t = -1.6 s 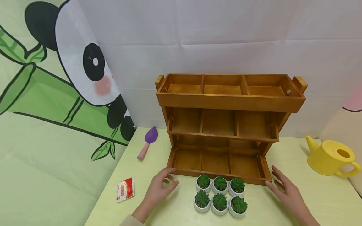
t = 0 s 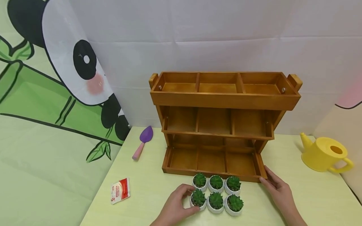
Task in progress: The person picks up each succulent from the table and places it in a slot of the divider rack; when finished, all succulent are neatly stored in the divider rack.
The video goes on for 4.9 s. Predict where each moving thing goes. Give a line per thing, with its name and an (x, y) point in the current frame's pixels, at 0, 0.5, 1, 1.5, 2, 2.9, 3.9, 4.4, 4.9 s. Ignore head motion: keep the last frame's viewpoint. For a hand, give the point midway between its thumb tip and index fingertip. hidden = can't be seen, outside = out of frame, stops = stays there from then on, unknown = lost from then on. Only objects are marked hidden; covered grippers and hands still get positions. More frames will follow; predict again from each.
small succulent in white pot: (198, 200) (198, 200) (198, 200) (197, 200) (191, 196) (182, 181) (182, 158) (184, 156) (187, 156)
left hand: (194, 198) (194, 199) (194, 199) (193, 199) (187, 195) (178, 180) (176, 158) (178, 156) (181, 156)

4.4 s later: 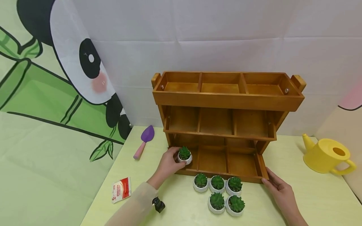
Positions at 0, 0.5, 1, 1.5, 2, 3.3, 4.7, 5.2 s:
left hand: (179, 156) (183, 156) (183, 155) (183, 156) (183, 156) (179, 165) (194, 181) (195, 181)

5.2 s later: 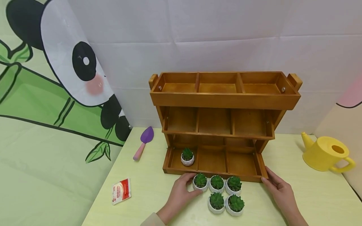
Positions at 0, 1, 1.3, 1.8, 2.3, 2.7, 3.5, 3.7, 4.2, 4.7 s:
small succulent in white pot: (200, 182) (201, 182) (199, 181) (198, 180) (199, 174) (202, 168) (207, 162) (210, 162) (213, 160) (217, 160)
left hand: (194, 181) (196, 181) (194, 180) (193, 178) (194, 172) (197, 168) (203, 161) (204, 161) (208, 160) (211, 160)

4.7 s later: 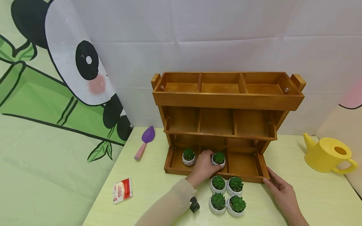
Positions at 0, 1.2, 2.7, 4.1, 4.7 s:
left hand: (213, 160) (212, 161) (204, 176) (212, 200) (214, 203)

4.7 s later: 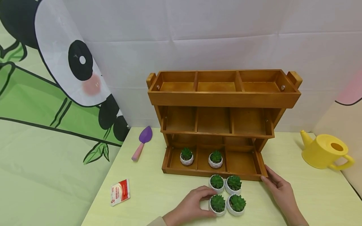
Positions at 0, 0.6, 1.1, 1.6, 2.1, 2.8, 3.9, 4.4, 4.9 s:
small succulent in white pot: (218, 205) (218, 206) (217, 204) (218, 200) (228, 190) (241, 165) (249, 160) stops
left hand: (213, 202) (213, 203) (212, 203) (213, 197) (223, 188) (235, 164) (243, 159) stops

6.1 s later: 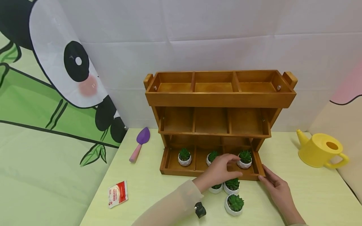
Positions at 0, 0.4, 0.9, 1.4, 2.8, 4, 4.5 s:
left hand: (236, 166) (231, 172) (219, 174) (212, 177) (209, 182) (211, 183) (207, 181)

